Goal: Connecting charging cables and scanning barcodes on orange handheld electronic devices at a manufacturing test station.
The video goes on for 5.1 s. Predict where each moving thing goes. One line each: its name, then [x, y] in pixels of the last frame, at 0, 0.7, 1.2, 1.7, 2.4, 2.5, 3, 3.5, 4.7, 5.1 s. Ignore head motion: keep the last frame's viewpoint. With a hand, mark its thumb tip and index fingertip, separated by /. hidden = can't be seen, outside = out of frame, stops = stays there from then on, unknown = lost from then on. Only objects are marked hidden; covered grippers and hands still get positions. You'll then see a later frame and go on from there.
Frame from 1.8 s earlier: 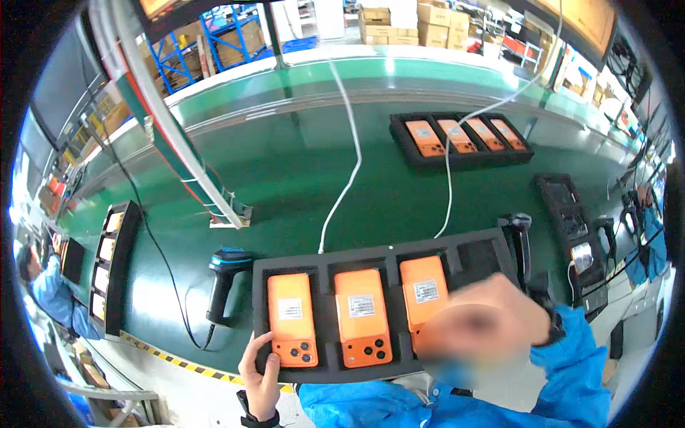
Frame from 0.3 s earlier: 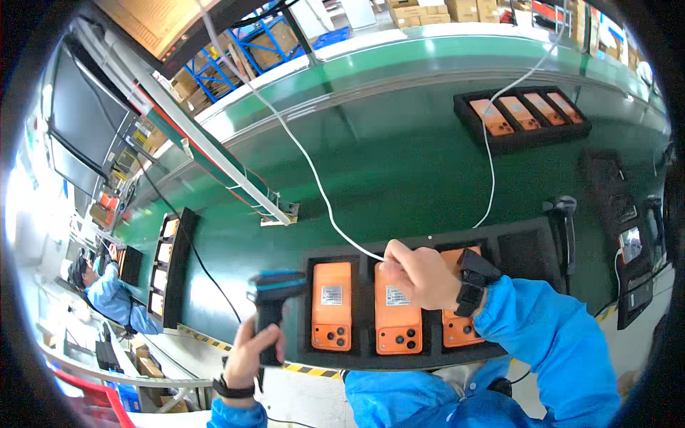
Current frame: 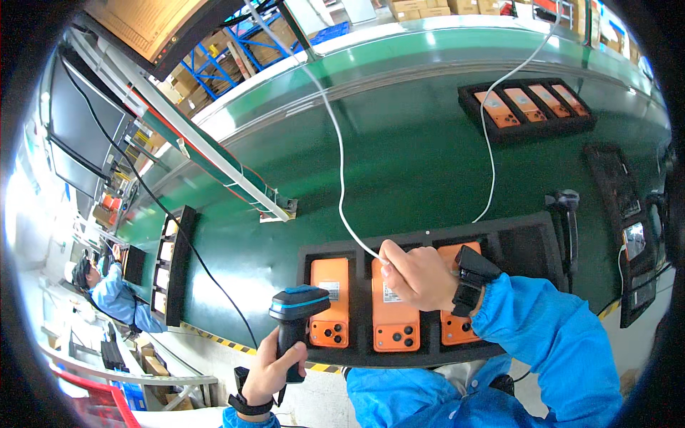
orange smartphone with barcode label: [331, 302] [331, 302] [331, 302] [333, 293] [361, 317] [360, 316] [363, 312] [333, 275] stops
white charging cable: [338, 134] [344, 117] [340, 65] [244, 51] [550, 88] [532, 83] [442, 78] [357, 87] stops
black and blue barcode scanner: [293, 321] [256, 287] [265, 278] stops
black and gray barcode scanner: [568, 219] [568, 219] [568, 219] [568, 219] [568, 219] [568, 219] [568, 219] hidden [516, 313] [584, 219]
left hand: [302, 345]/[306, 336] [267, 302]/[264, 303] [343, 283]/[315, 263] [346, 277]/[313, 254] [386, 320]/[339, 287] [387, 320]/[341, 287] [389, 313]/[347, 282] [344, 259]/[317, 229] [450, 253]/[447, 254] [451, 254]/[443, 257]
right hand: [383, 269]/[388, 261] [383, 266]/[385, 257] [380, 258]/[377, 242] [382, 257]/[378, 264] [376, 295]/[371, 283] [375, 296]/[371, 287] [375, 291]/[363, 280] [527, 228]/[525, 187] [525, 342]/[507, 322] [586, 226]/[582, 225]

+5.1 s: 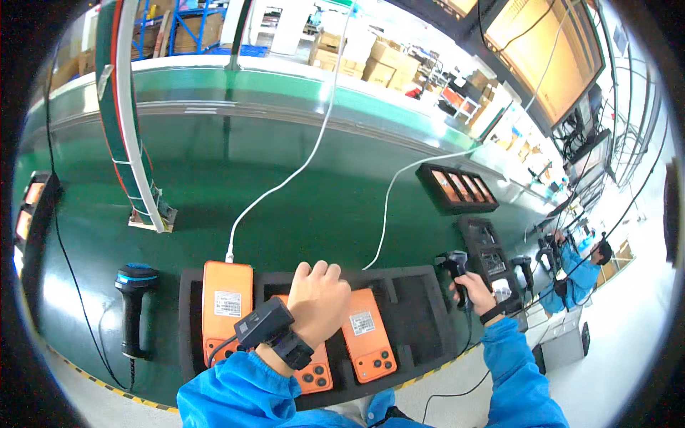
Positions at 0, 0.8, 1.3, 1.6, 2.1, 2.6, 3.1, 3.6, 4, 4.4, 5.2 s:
orange smartphone with barcode label: [366, 334] [366, 334] [366, 334] [372, 331] [377, 335] [378, 336] [378, 336] [369, 313] stops
white charging cable: [426, 159] [443, 158] [448, 139] [437, 136] [432, 133] [422, 130] [418, 130] [365, 130] stops
left hand: [342, 296]/[333, 298] [338, 297]/[329, 297] [351, 303]/[336, 295] [360, 305]/[345, 296] [364, 314]/[354, 301] [366, 315]/[356, 302] [365, 313]/[355, 299] [344, 285]/[333, 274] [347, 283]/[331, 280] stops
right hand: [456, 279]/[451, 279] [359, 272]/[357, 264] [354, 253]/[354, 247] [366, 270]/[365, 267] [377, 285]/[376, 282] [375, 292]/[376, 289] [376, 295]/[377, 291] [360, 242]/[358, 239] [356, 268]/[354, 271] [351, 291]/[350, 278] [353, 289]/[350, 276]

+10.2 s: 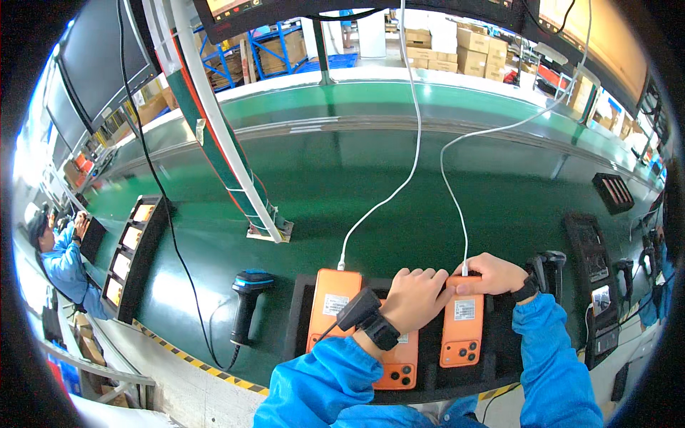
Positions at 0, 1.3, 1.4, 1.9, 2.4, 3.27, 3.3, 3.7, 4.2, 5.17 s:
left hand: [451, 289]/[438, 285] [449, 283]/[442, 270] [448, 282]/[441, 269] [453, 285]/[445, 274] [441, 288]/[430, 281] stops
right hand: [455, 293]/[456, 280] [458, 283]/[456, 277] [457, 284]/[455, 276] [458, 285]/[453, 278] [444, 287]/[440, 281] [443, 288]/[439, 279] [443, 288]/[439, 279] [445, 288]/[441, 283] stops

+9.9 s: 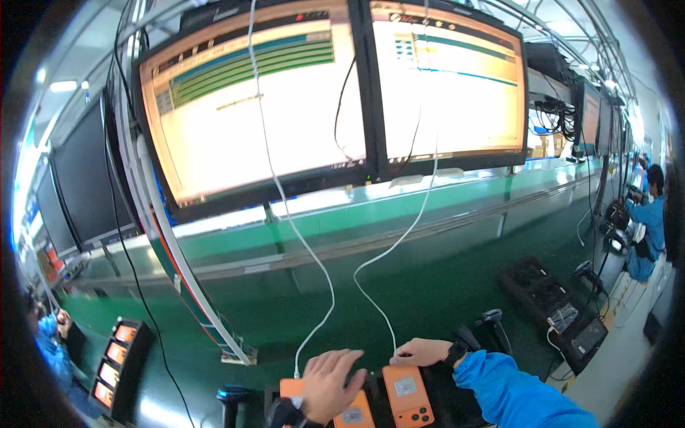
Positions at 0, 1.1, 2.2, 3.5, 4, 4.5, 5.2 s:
orange smartphone with barcode label: [290, 392] [329, 425] [305, 410] [306, 416] stops
white charging cable: [291, 219] [326, 198] [241, 225] [257, 224] [285, 278] [308, 295] [254, 212]
black and blue barcode scanner: [230, 406] [230, 406] [230, 406] [235, 407] outside outside [237, 394]
left hand: [364, 371]/[359, 354] [329, 397]/[312, 376] [310, 412]/[293, 395] [244, 417]/[237, 410] outside outside [242, 411]/[224, 397]
right hand: [390, 364]/[396, 366] [319, 366]/[310, 377] [355, 397]/[360, 386] [359, 409]/[362, 392] [357, 404]/[360, 389] [351, 408]/[358, 396] [357, 411]/[360, 397]

